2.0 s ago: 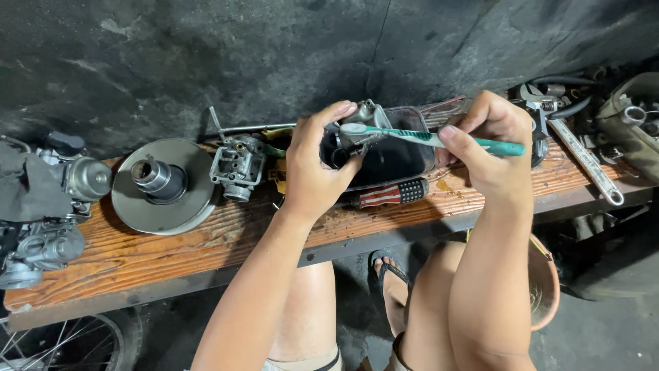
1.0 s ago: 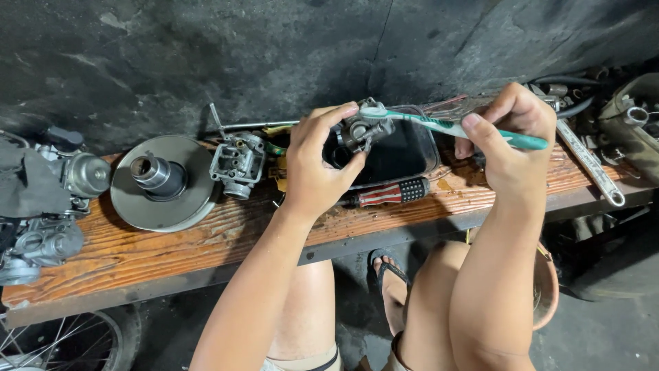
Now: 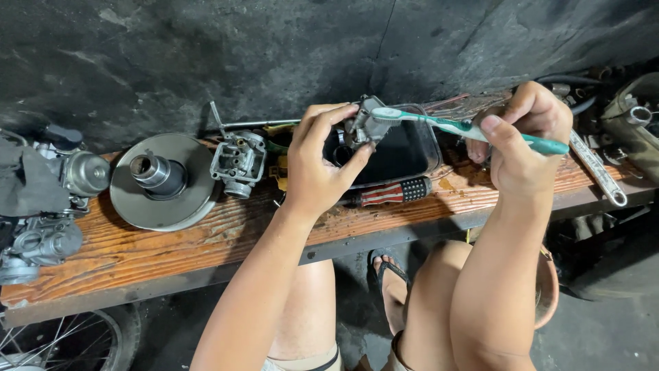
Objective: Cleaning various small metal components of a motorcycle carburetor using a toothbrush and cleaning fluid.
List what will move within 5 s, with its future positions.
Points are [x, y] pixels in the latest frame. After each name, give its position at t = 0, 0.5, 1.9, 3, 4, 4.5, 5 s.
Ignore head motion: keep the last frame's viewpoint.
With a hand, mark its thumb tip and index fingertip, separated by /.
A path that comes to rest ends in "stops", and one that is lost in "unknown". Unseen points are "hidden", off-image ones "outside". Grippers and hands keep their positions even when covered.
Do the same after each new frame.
green and white toothbrush: [470, 130] [465, 118] [457, 128] [443, 124] [448, 118] [454, 119] [465, 115]
left hand: [367, 143]/[354, 109] [376, 150]/[359, 119] [366, 143]/[363, 108] [361, 137]/[359, 103] [365, 141]/[344, 101] [366, 142]/[343, 102] [365, 139]/[341, 113]
right hand: [487, 115]/[511, 127] [478, 106]/[498, 120] [480, 123]/[498, 128] [458, 122]/[481, 125] [463, 112]/[480, 120] [470, 108]/[489, 120] [480, 102]/[497, 120]

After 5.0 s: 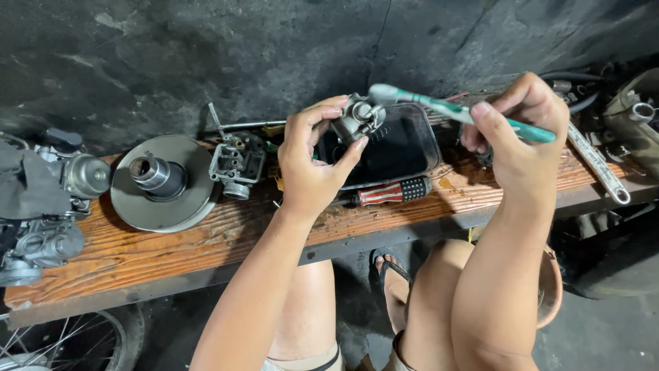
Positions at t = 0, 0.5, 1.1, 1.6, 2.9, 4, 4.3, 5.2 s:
green and white toothbrush: [462, 113] [467, 118] [449, 124] [450, 118] [440, 112] [442, 129] [432, 125] [429, 132]
grey metal carburetor float bowl: [359, 118] [363, 114] [364, 125] [363, 124] [363, 121] [350, 130] [338, 125] [339, 123]
left hand: [363, 139]/[338, 114] [362, 137]/[337, 109] [358, 146]/[351, 106] [357, 147]/[334, 125] [359, 147]/[333, 142] [368, 150]/[342, 101] [354, 145]/[334, 97] [357, 143]/[322, 111]
right hand: [478, 100]/[495, 118] [475, 98]/[494, 121] [469, 108]/[489, 120] [470, 106]/[488, 120] [457, 104]/[474, 118] [455, 112]/[475, 124] [445, 117]/[465, 126] [441, 115]/[463, 130]

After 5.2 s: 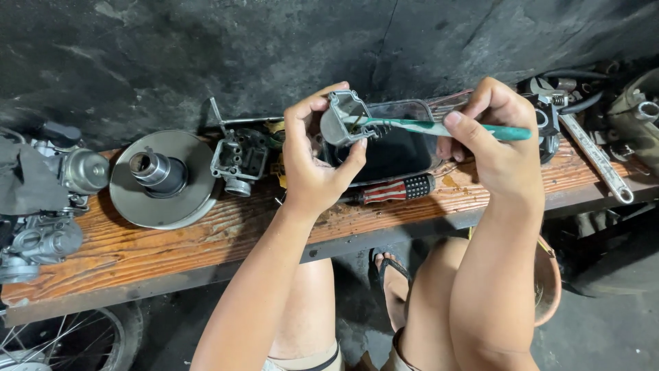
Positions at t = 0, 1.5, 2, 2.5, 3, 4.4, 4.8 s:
green and white toothbrush: [437, 129] [448, 123] [439, 132] [443, 128] [435, 128] [428, 119] [433, 121]
grey metal carburetor float bowl: [346, 118] [345, 127] [348, 130] [352, 127] [359, 121] [353, 119] [360, 124]
left hand: [364, 139]/[328, 106] [362, 147]/[337, 98] [364, 149]/[340, 97] [367, 149]/[343, 97] [372, 138]/[350, 93] [366, 136]/[342, 91] [372, 140]/[351, 95]
right hand: [449, 112]/[471, 127] [464, 106]/[484, 121] [453, 115]/[475, 132] [459, 107]/[477, 123] [449, 110]/[468, 126] [438, 113]/[454, 118] [445, 109]/[461, 121]

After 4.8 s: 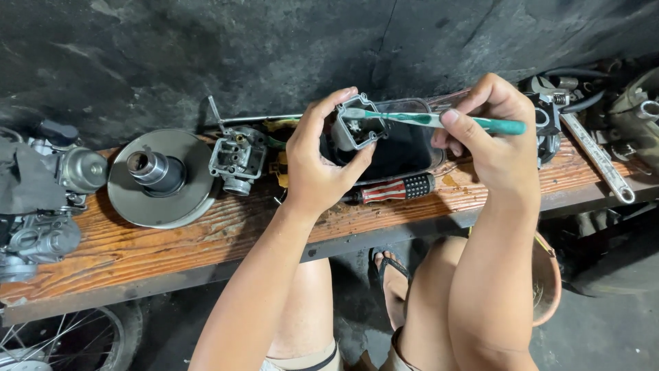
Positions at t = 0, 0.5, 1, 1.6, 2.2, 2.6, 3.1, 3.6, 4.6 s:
green and white toothbrush: [432, 120] [432, 119] [434, 117] [439, 124] [434, 123] [432, 123] [435, 109] [437, 113] [466, 115]
grey metal carburetor float bowl: [359, 123] [358, 122] [353, 121] [354, 122] [350, 120] [347, 119] [348, 118] [349, 117] [352, 128]
left hand: [371, 139]/[350, 93] [367, 139]/[349, 90] [365, 137]/[344, 90] [366, 139]/[347, 92] [364, 138]/[341, 90] [362, 135]/[336, 89] [364, 134]/[334, 86] [363, 135]/[337, 87] [364, 144]/[353, 90]
right hand: [445, 108]/[461, 120] [442, 114]/[461, 119] [447, 107]/[462, 115] [452, 104]/[471, 123] [445, 107]/[458, 119] [443, 112]/[449, 120] [452, 96]/[461, 105] [453, 94]/[467, 110] [479, 89]/[497, 109]

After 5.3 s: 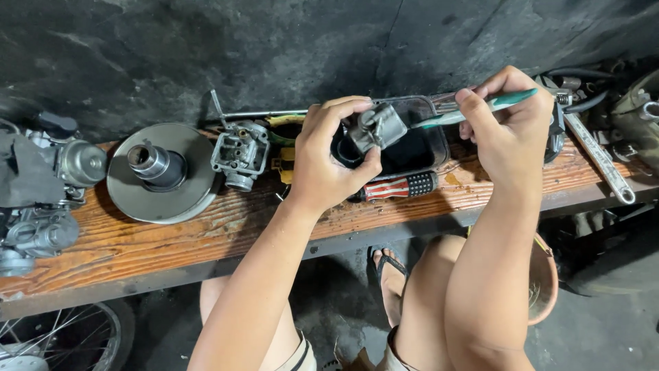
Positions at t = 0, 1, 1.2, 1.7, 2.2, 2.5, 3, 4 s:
green and white toothbrush: [456, 116] [449, 106] [437, 106] [429, 105] [424, 102] [424, 102] [439, 102] [445, 108]
grey metal carburetor float bowl: [377, 128] [373, 155] [332, 175] [181, 149] [151, 133] [158, 132] [166, 138] [143, 152]
left hand: [373, 146]/[368, 107] [347, 188]/[348, 149] [299, 215]/[302, 173] [135, 194]/[100, 162] [110, 169]/[65, 143] [118, 168]/[79, 144] [138, 168]/[91, 150] [203, 118]/[180, 105]
right hand: [461, 88]/[477, 110] [453, 72]/[477, 87] [443, 72]/[463, 86] [442, 74]/[454, 80] [433, 73]/[447, 77] [434, 71]/[448, 77] [452, 69]/[464, 80] [447, 76]/[462, 98]

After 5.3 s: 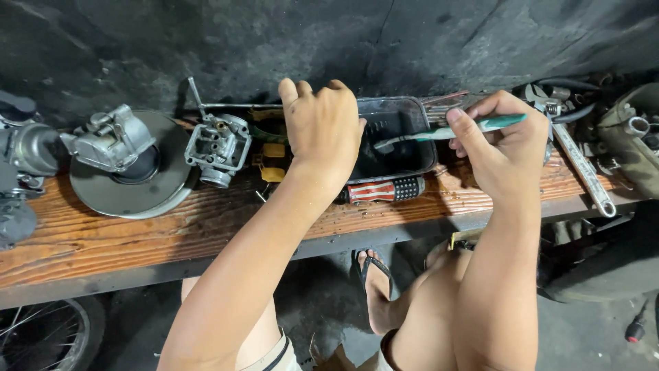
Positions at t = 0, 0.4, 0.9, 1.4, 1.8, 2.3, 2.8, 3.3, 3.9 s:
green and white toothbrush: [449, 133] [463, 131] [470, 114] [446, 97] [438, 109] [447, 98] [456, 96] [445, 116] [449, 140]
silver cylindrical throttle slide with needle: hidden hidden [359, 91] [352, 101] [356, 99] [350, 99] [351, 102] [349, 103] [408, 79]
left hand: [363, 122]/[333, 106] [364, 111]/[348, 102] [367, 108]/[366, 67] [364, 120]/[362, 78] [364, 124]/[360, 91] [359, 114]/[357, 80] [362, 119]/[337, 99] [357, 122]/[335, 103] [398, 97]/[422, 78]
right hand: [452, 109]/[469, 125] [470, 100]/[485, 121] [487, 84]/[491, 109] [479, 94]/[472, 99] [467, 95]/[464, 111] [485, 94]/[478, 103] [496, 88]/[490, 104] [473, 102]/[478, 121] [456, 123]/[462, 135]

